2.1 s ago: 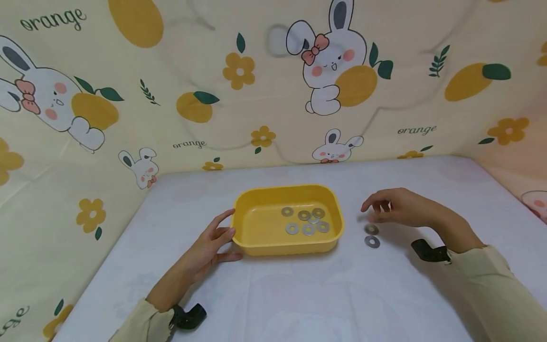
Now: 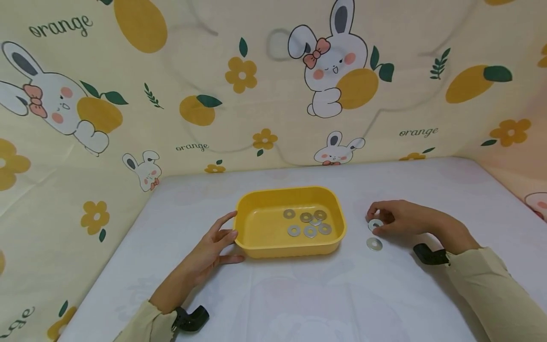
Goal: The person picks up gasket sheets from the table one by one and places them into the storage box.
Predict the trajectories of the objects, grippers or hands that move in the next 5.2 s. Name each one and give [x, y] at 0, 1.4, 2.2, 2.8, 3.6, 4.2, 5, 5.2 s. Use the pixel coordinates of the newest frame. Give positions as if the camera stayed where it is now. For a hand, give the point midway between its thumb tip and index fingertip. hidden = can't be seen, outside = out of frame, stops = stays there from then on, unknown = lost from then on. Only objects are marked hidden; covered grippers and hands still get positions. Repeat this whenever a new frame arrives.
silver metal washer: [375, 225] [376, 228] [377, 227] [374, 220] [372, 213] [369, 206] [346, 202] [337, 200]
right hand: [375, 228] [379, 231] [379, 230] [376, 222] [376, 216] [372, 209] [350, 205] [341, 204]

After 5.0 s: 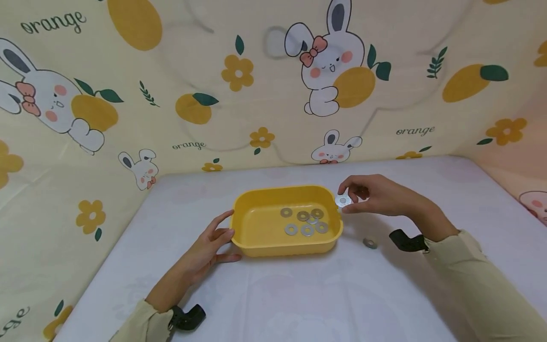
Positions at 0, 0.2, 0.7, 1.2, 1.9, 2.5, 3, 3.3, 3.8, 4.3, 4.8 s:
silver metal washer: [343, 200] [334, 199] [308, 195] [286, 200] [276, 213] [278, 222] stops
right hand: [347, 204] [337, 202] [312, 198] [291, 202] [280, 204] [292, 205] [325, 211] [345, 217] [365, 231] [371, 239] [371, 241]

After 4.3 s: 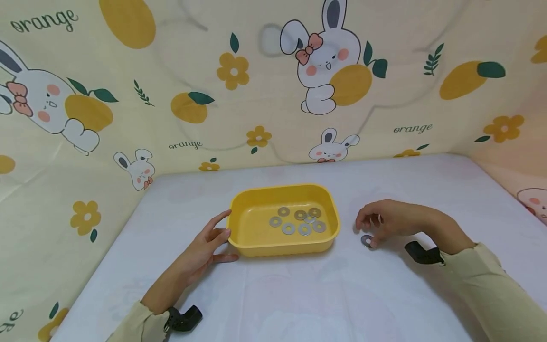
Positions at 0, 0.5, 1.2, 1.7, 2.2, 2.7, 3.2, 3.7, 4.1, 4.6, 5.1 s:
silver metal washer: [368, 240] [366, 238] [366, 234] [365, 232] [364, 231] [362, 230] [357, 223] [356, 212] [357, 207] [351, 202] [333, 197]
right hand: [368, 238] [369, 240] [371, 235] [367, 235] [366, 234] [365, 233] [362, 226] [360, 216] [361, 211] [354, 206] [336, 200]

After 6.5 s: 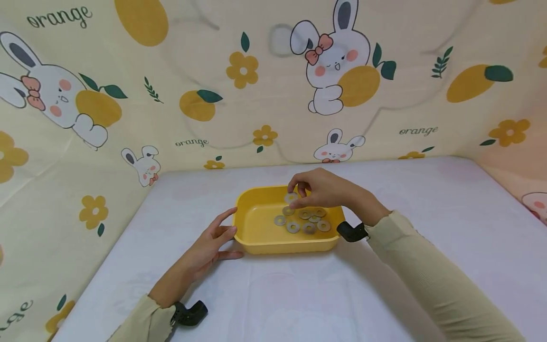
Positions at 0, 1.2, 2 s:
silver metal washer: [291, 199] [302, 225] [302, 225]
right hand: [296, 201] [317, 203] [349, 211]

